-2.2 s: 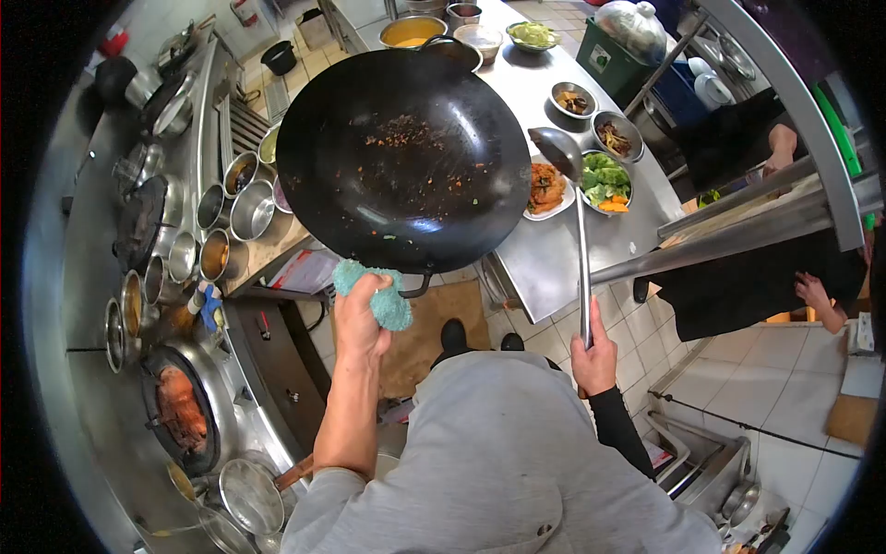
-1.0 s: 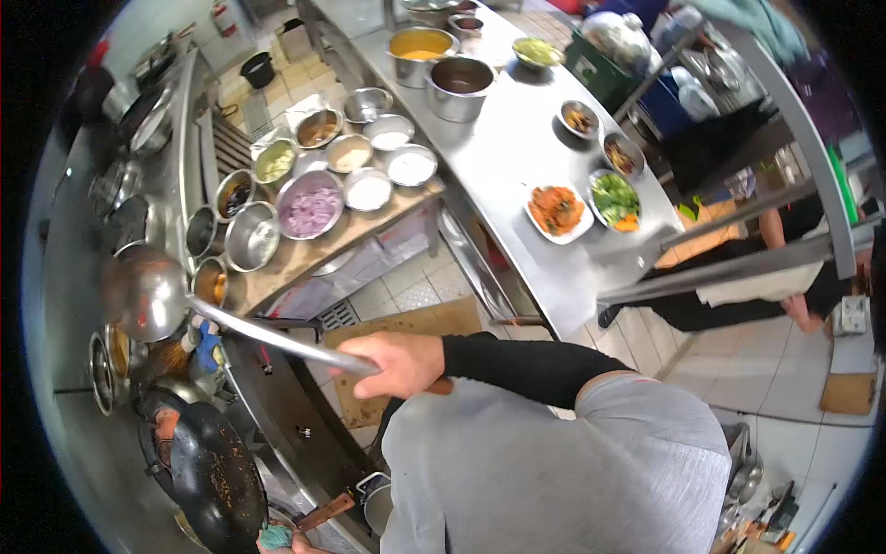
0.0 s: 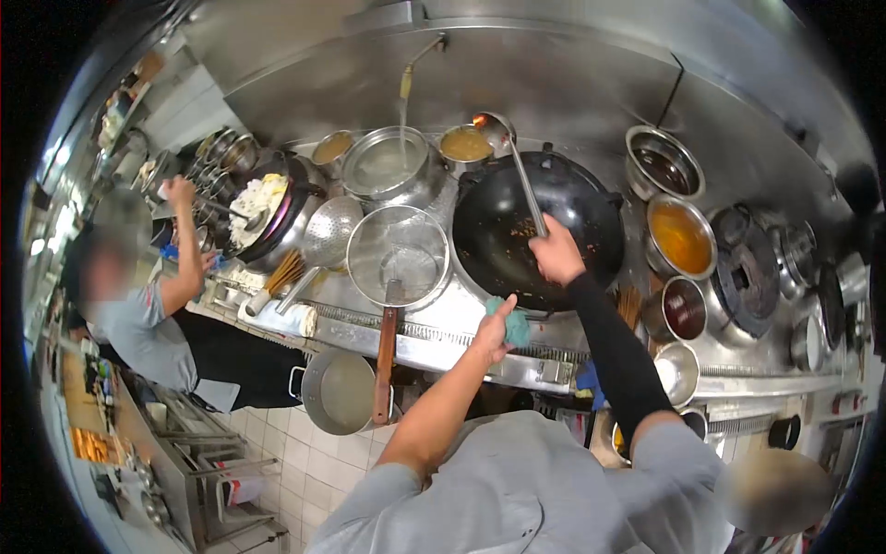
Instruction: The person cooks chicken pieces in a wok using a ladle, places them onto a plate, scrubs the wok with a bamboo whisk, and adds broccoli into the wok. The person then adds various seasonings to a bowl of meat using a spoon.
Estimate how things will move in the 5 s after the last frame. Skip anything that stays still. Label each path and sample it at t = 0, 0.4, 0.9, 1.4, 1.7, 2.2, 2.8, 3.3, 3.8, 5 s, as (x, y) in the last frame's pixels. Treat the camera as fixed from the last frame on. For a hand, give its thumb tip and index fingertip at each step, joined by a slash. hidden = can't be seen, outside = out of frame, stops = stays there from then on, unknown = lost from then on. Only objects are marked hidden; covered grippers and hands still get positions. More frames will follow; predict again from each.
steel ladle with wooden grip: (521, 169) (474, 148) (387, 168) (374, 189) (414, 212) (519, 266) (394, 160) (368, 183) (444, 211) (519, 269)
green cloth: (509, 323) (414, 402) (492, 336) (489, 318) (488, 306) (449, 326) (385, 393) (359, 399) (386, 306) (449, 315)
bamboo whisk: (627, 312) (627, 312) (627, 312) (627, 312) (627, 312) (627, 312) (627, 312) (627, 312) (627, 312) (644, 321)
left hand: (515, 301)/(517, 311) (420, 389)/(413, 382) (483, 298)/(508, 325) (546, 322)/(546, 303) (499, 286)/(505, 287) (454, 306)/(461, 311) (390, 382)/(398, 380) (356, 388)/(358, 383) (365, 287)/(400, 283) (441, 296)/(481, 302)
right hand: (536, 242)/(532, 226) (482, 168)/(482, 174) (410, 203)/(413, 210) (401, 204)/(394, 206) (460, 266)/(440, 261) (542, 361)/(541, 345) (396, 201)/(400, 201) (362, 193)/(366, 194) (462, 249)/(465, 257) (651, 351)/(655, 331)

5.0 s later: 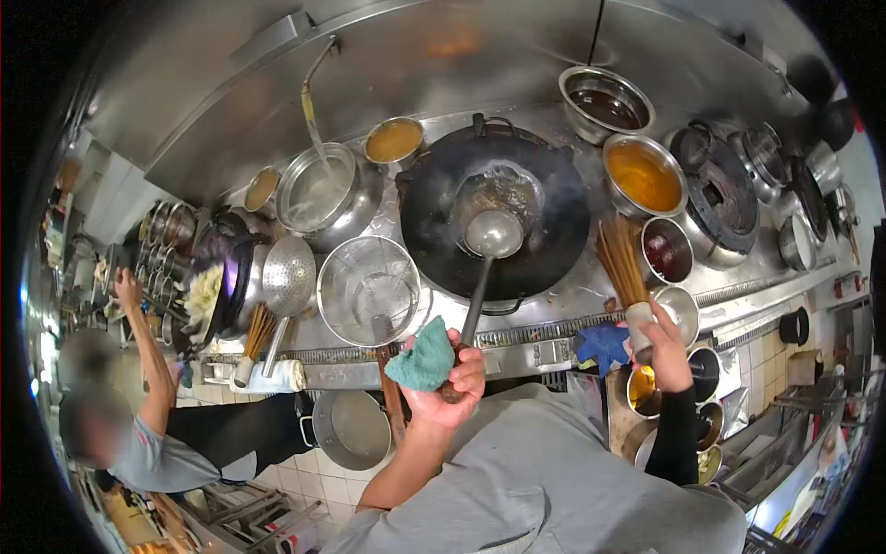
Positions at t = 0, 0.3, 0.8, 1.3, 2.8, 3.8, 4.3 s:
steel ladle with wooden grip: (482, 284) (479, 287) (408, 276) (346, 337) (387, 332) (391, 330) (397, 338)
green cloth: (422, 357) (427, 365) (403, 429) (380, 430) (403, 403) (452, 375) (509, 318)
bamboo whisk: (630, 284) (513, 252) (503, 197) (442, 223) (520, 255) (459, 215) (615, 280)
left hand: (408, 339)/(451, 334) (418, 343)/(454, 344) (411, 427)/(397, 407) (373, 421)/(381, 414) (397, 393)/(403, 389) (426, 357)/(463, 359) (491, 290)/(514, 302)
right hand: (646, 324)/(645, 297) (537, 265)/(538, 247) (536, 224)/(536, 210) (462, 245)/(466, 229) (537, 262)/(544, 256) (474, 233)/(482, 230) (630, 322)/(636, 297)

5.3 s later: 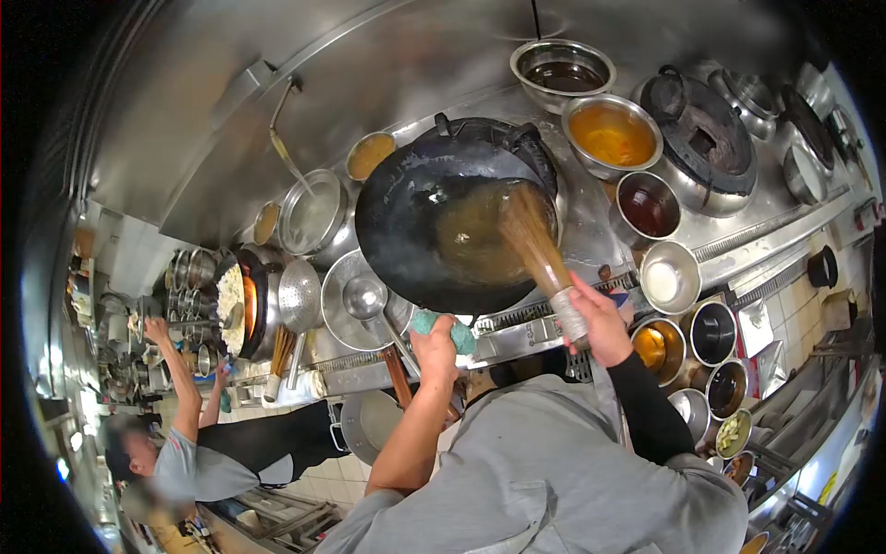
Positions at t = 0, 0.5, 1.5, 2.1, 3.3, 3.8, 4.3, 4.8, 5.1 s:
black wok: (451, 223) (462, 197) (474, 225) (466, 209) stops
steel ladle with wooden grip: (393, 337) (393, 337) (393, 337) (393, 337) (321, 237) (308, 254) (425, 263) (494, 203) (368, 214)
green cloth: (443, 331) (446, 317) (462, 340) (483, 301) (362, 452) (370, 416) (431, 362) (447, 352) (451, 349)
bamboo whisk: (544, 259) (503, 291) (613, 241) (589, 257) stops
left hand: (449, 317)/(447, 317) (460, 302)/(441, 299) (464, 323)/(460, 318) (477, 288)/(477, 291) (349, 450)/(344, 451) (359, 419)/(348, 412) (432, 365)/(410, 355) (450, 367)/(421, 346) (449, 372)/(421, 347)
right hand: (574, 295)/(569, 274) (539, 317)/(531, 299) (620, 279)/(634, 251) (584, 305)/(590, 279) (321, 280)/(328, 279) (288, 276)/(289, 280) (434, 303)/(433, 305) (527, 311)/(533, 295) (406, 285)/(398, 263)

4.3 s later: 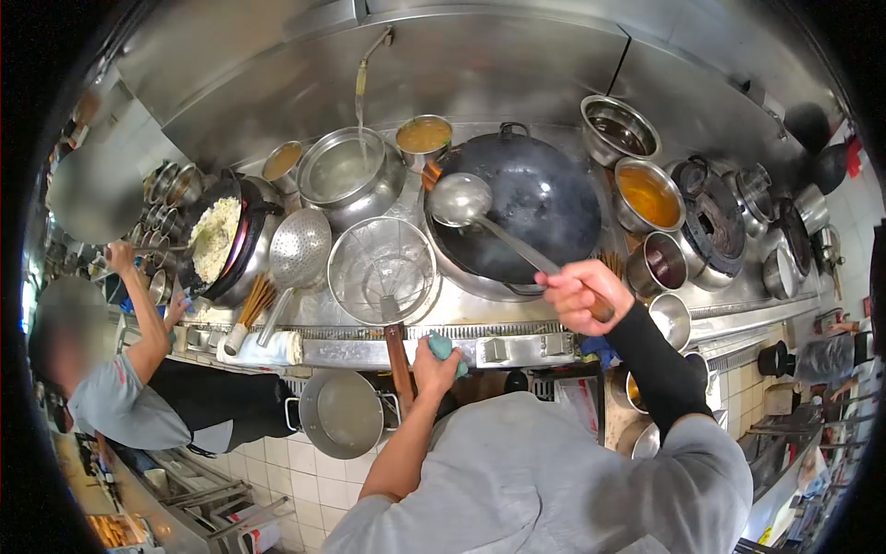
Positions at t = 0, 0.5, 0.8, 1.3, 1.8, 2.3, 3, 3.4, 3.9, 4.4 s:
steel ladle with wooden grip: (512, 244) (572, 216) (445, 182) (351, 195) (389, 202) (560, 256) (587, 221) (399, 222) (340, 205) (344, 195)
green cloth: (444, 352) (461, 345) stops
left hand: (458, 352)/(430, 338) (470, 358)/(445, 332) (466, 364)/(444, 332) (456, 371)/(432, 342) (396, 384)/(388, 381) (504, 333)/(492, 316) (565, 300)/(556, 279) (433, 266)/(432, 262) (351, 221)/(357, 225) (335, 201)/(344, 200)
right hand: (555, 276)/(552, 277) (601, 310)/(603, 299) (495, 257)/(491, 235) (343, 215)/(343, 219) (410, 217)/(403, 222) (601, 298)/(595, 295) (604, 315)/(603, 297) (478, 295)/(467, 294) (580, 370)/(575, 369) (597, 352)/(592, 350)

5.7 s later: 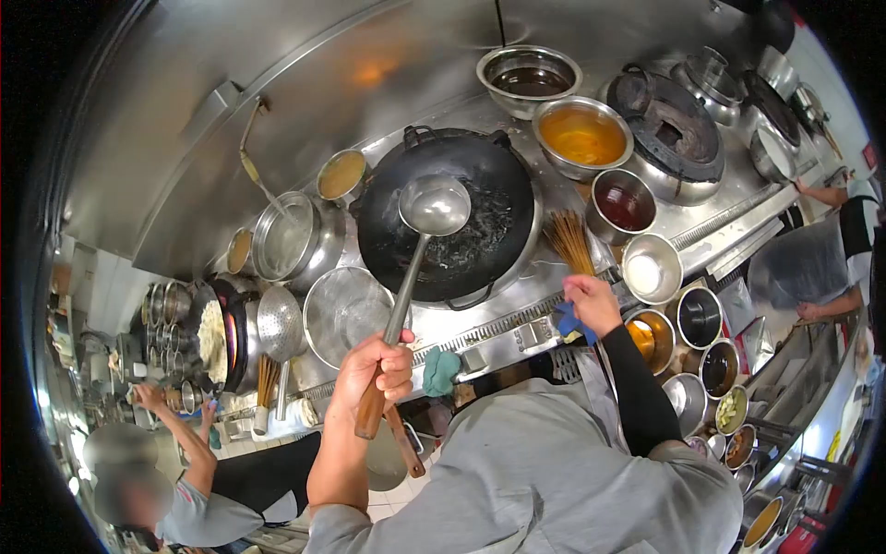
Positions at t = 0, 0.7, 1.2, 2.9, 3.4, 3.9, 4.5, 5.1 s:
steel ladle with wooden grip: (413, 277) (466, 268) (272, 308) hidden hidden (373, 369) (289, 319) (249, 310)
bamboo whisk: (572, 249) (579, 268) stops
small steel bowl: hidden hidden hidden outside outside outside (628, 441) (434, 178)
broccoli florets with carrot slices: hidden hidden hidden outside outside outside (642, 428) (445, 216)
left hand: (393, 349)/(408, 336) (456, 366)/(457, 351) (300, 342)/(298, 343) unknown
right hand: (569, 288)/(564, 286) (573, 237)/(571, 223) (597, 319)/(602, 300) unknown

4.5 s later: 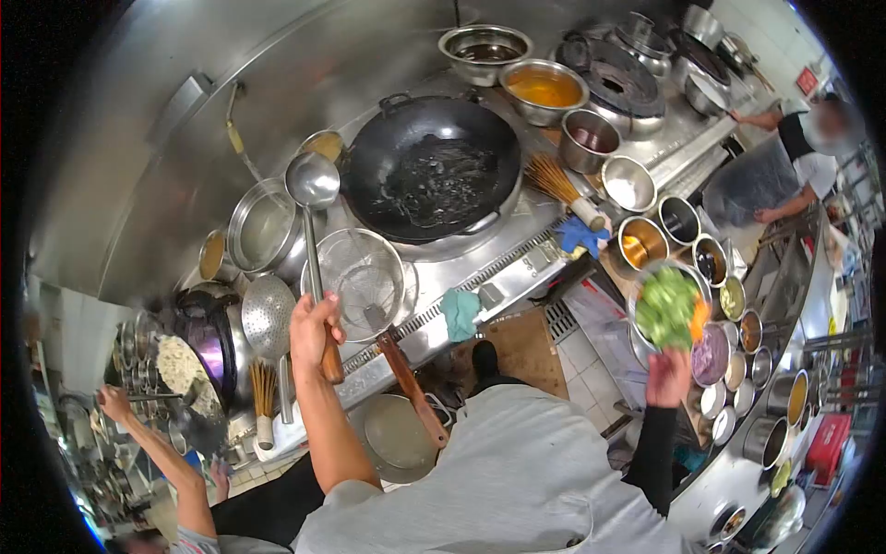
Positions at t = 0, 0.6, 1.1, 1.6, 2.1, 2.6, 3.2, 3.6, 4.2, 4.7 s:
steel ladle with wooden grip: (312, 249) (249, 274) (250, 260) (247, 188) (237, 196) (261, 251) (273, 240) (354, 229) (364, 312) (403, 362)
small steel bowl: (670, 309) (448, 103) (533, 153) (657, 300) (649, 318) (639, 330) (645, 375) (656, 406) (662, 449) (700, 466)
broccoli florets with carrot slices: (671, 307) (436, 164) (436, 176) stops
left hand: (333, 295)/(329, 299) (277, 306)/(276, 315) (267, 268)/(270, 276) (242, 189)/(245, 191) (243, 210)/(244, 217) (267, 258)/(268, 262) (251, 250)/(268, 244) (327, 239)/(354, 240) (384, 333)/(378, 340) (420, 355)/(415, 332)
right hand: (672, 352)/(675, 343) (477, 133)/(470, 125) (556, 182)/(568, 193) (660, 328)/(666, 344) (652, 348)/(656, 361) (645, 357)/(649, 366) (644, 398)/(648, 409) (651, 427)/(653, 438) (652, 465)/(653, 475) (684, 480)/(681, 484)

